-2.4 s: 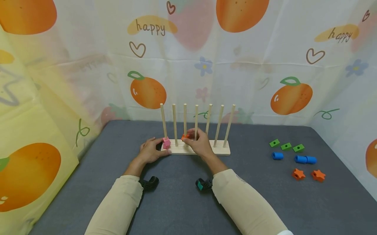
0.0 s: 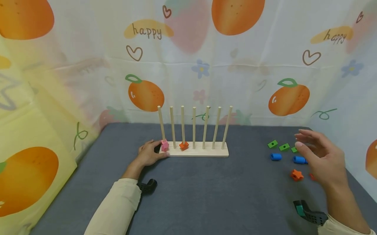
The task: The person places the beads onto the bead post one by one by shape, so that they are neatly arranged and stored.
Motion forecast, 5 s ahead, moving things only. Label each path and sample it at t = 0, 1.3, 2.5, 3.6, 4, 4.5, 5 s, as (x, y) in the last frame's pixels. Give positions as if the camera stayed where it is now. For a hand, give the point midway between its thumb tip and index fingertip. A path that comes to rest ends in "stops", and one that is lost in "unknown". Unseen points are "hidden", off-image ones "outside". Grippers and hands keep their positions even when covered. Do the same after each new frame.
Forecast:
orange star bead: (297, 175) (296, 175) (292, 156) (257, 100) (229, 89) (200, 88) (185, 96)
right hand: (293, 138) (294, 170) (286, 153) (255, 96) (226, 85) (197, 85) (179, 93)

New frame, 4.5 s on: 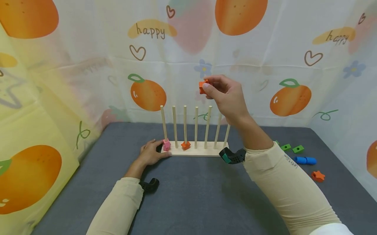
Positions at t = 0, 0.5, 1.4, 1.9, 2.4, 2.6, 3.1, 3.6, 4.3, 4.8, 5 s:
orange star bead: (204, 87) (188, 95) (184, 113) (185, 124) (185, 135) (186, 137) (186, 140) stops
right hand: (200, 85) (182, 93) (181, 106) (182, 118) (182, 129) (182, 131) (183, 132) (194, 124) (231, 128) (282, 134) (298, 138)

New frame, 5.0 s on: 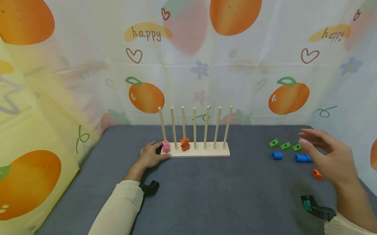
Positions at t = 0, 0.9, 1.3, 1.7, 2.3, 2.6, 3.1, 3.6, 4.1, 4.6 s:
orange star bead: (318, 174) (318, 174) (316, 172) (312, 162) (305, 140) (300, 123) (270, 102) (230, 90) (195, 91) (183, 100)
right hand: (296, 136) (321, 166) (311, 168) (306, 158) (301, 135) (297, 121) (268, 102) (224, 89) (189, 89) (176, 98)

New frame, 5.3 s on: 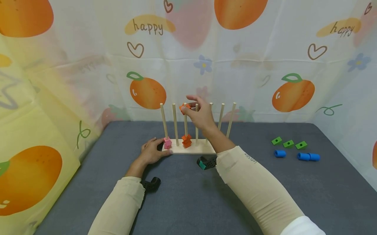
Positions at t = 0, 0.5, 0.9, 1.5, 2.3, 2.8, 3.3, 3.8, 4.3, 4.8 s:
orange star bead: (185, 108) (185, 121) (186, 130) (186, 133) stops
right hand: (180, 102) (182, 115) (182, 123) (188, 123) (234, 112) (273, 116) (277, 129) (273, 140) (270, 151) (272, 143)

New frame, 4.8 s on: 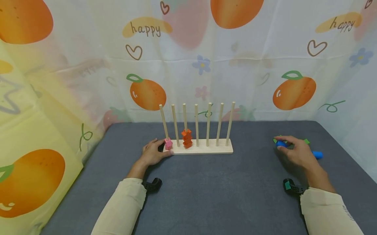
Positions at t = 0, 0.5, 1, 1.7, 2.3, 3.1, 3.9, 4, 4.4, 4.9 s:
blue cylinder bead: (282, 145) (283, 128) (276, 114) (249, 96) (220, 93) (210, 106) (208, 128) (208, 130) (208, 139) (207, 143)
right hand: (272, 141) (277, 127) (270, 114) (244, 95) (215, 92) (206, 103) (204, 125) (204, 127) (204, 135) (207, 136)

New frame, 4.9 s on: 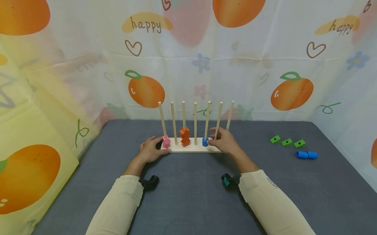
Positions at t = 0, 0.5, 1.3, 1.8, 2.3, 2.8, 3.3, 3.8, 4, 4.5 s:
blue cylinder bead: (302, 155) (302, 155) (302, 155) (302, 155) (301, 154) (300, 152) (299, 130) (299, 120) (299, 117) (301, 102)
right hand: (206, 134) (222, 121) (288, 121) (298, 140) (295, 152) (290, 149) (292, 130) (291, 120) (293, 117) (296, 101)

